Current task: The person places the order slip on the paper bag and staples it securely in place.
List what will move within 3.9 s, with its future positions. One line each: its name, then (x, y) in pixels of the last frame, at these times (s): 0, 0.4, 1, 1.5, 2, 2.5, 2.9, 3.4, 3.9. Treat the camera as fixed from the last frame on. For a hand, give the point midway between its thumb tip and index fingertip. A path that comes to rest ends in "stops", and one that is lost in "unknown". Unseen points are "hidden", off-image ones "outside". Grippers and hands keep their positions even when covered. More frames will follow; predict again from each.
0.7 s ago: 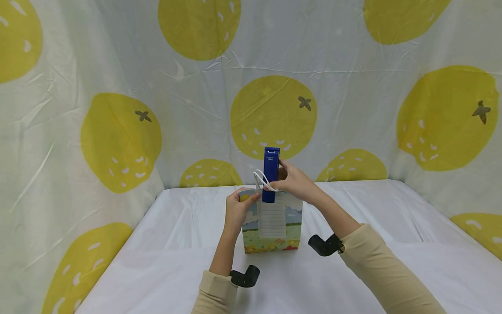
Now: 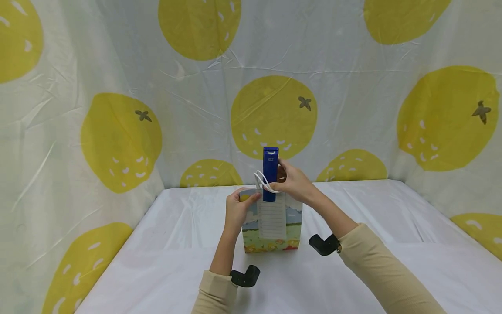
left hand: (265, 193) (264, 193) (263, 190) (269, 190) (277, 193) stops
right hand: (274, 172) (274, 172) (275, 172) (275, 171) (275, 172) (274, 186) (274, 193) stops

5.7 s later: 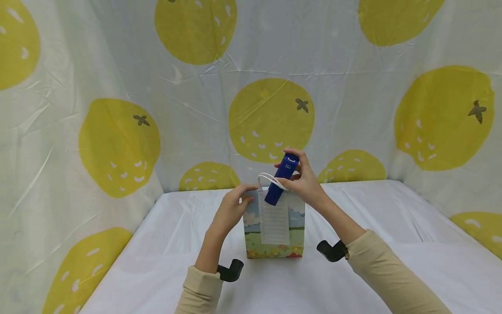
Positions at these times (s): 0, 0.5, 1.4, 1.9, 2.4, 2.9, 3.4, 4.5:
blue stapler: (282, 179) (284, 178) (305, 168) (317, 173) (329, 182) (334, 207) (339, 230) (342, 253)
left hand: (261, 195) (259, 195) (258, 195) (256, 192) (254, 194) (251, 192) (249, 192) (237, 195)
right hand: (287, 164) (288, 163) (319, 157) (335, 165) (344, 181) (350, 207) (356, 228) (352, 254)

